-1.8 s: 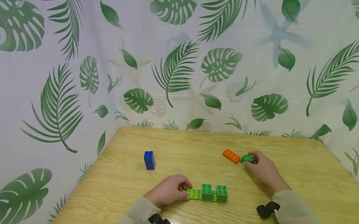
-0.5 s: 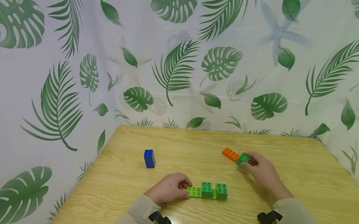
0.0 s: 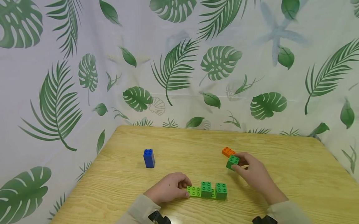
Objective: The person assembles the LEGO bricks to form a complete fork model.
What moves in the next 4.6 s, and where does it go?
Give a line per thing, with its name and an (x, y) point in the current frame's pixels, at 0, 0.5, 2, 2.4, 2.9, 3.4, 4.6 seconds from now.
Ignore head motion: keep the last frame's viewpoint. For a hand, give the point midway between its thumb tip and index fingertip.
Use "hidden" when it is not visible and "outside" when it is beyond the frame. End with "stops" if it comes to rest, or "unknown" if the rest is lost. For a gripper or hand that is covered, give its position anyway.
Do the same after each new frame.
green square brick: (233, 162) (220, 166) (191, 186) stops
right hand: (233, 155) (221, 160) (200, 175) (221, 165) (231, 164) (231, 165) (227, 170)

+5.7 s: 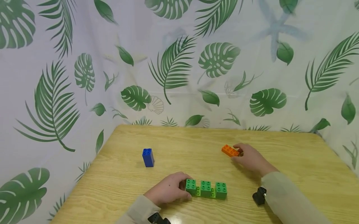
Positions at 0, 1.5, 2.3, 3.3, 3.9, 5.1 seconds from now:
green square brick: (191, 186) (188, 176) (191, 176) (197, 177) (197, 178) (196, 181)
lime plate with two green bricks: (206, 190) (203, 180) (206, 180) (213, 181) (212, 183) (211, 184)
orange rectangular brick: (231, 151) (216, 173) (210, 193) stops
left hand: (198, 183) (196, 173) (198, 173) (204, 172) (204, 175) (205, 176)
right hand: (232, 149) (222, 171) (219, 177) (217, 174) (216, 175) (215, 177)

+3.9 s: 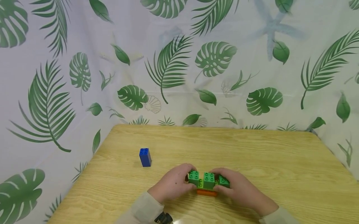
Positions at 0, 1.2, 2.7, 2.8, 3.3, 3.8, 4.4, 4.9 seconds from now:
green square brick: (194, 177) (193, 180) (192, 185) stops
lime plate with two green bricks: (209, 182) (208, 183) (204, 186) stops
left hand: (201, 174) (202, 175) (206, 180) (206, 181) (204, 182) (200, 184) (200, 184) (204, 178)
right hand: (212, 175) (212, 176) (207, 180) (207, 180) (208, 181) (211, 184) (210, 183) (208, 180)

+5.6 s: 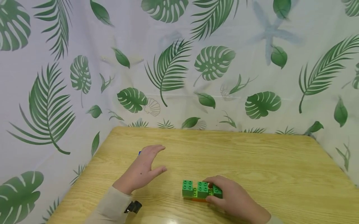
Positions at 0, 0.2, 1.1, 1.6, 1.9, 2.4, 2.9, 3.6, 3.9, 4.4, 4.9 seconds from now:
green square brick: (187, 188) (188, 188) (188, 188) (188, 188) (188, 188) (188, 185) (191, 180) (195, 171) (193, 170) (189, 172) (186, 175)
lime plate with two green bricks: (203, 191) (203, 191) (203, 191) (203, 191) (203, 190) (204, 188) (207, 184) (212, 176) (210, 175) (207, 175) (203, 177)
orange rectangular brick: (199, 200) (199, 199) (199, 200) (199, 199) (200, 200) (202, 199) (205, 194) (208, 187) (208, 186) (205, 187) (204, 189)
tall blue brick: (140, 153) (140, 153) (144, 160) (144, 159) (145, 160) (151, 163) (162, 170) (189, 188) (199, 194) (201, 198) (201, 198)
left hand: (173, 153) (163, 147) (153, 149) (154, 153) (154, 154) (161, 156) (171, 161) (197, 179) (205, 183) (200, 172) (201, 169)
right hand: (207, 183) (207, 183) (208, 183) (207, 184) (207, 183) (208, 180) (211, 176) (215, 169) (215, 168) (211, 169) (209, 171)

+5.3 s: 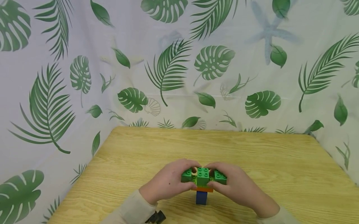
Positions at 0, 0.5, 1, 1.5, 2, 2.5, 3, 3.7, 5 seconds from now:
green square brick: (187, 175) (187, 178) (188, 179) (187, 179) (186, 180) (185, 177) (184, 176) (185, 176) (184, 166)
lime plate with two green bricks: (203, 177) (203, 180) (204, 180) (202, 180) (201, 180) (201, 179) (201, 180) (201, 179) (200, 169)
orange rectangular brick: (204, 189) (204, 191) (205, 191) (203, 190) (203, 191) (202, 190) (200, 190) (201, 190) (200, 180)
left hand: (203, 171) (204, 174) (204, 174) (202, 174) (201, 174) (201, 172) (198, 174) (198, 171) (190, 162)
right hand: (208, 171) (209, 173) (210, 173) (208, 173) (207, 174) (208, 169) (210, 175) (210, 173) (217, 159)

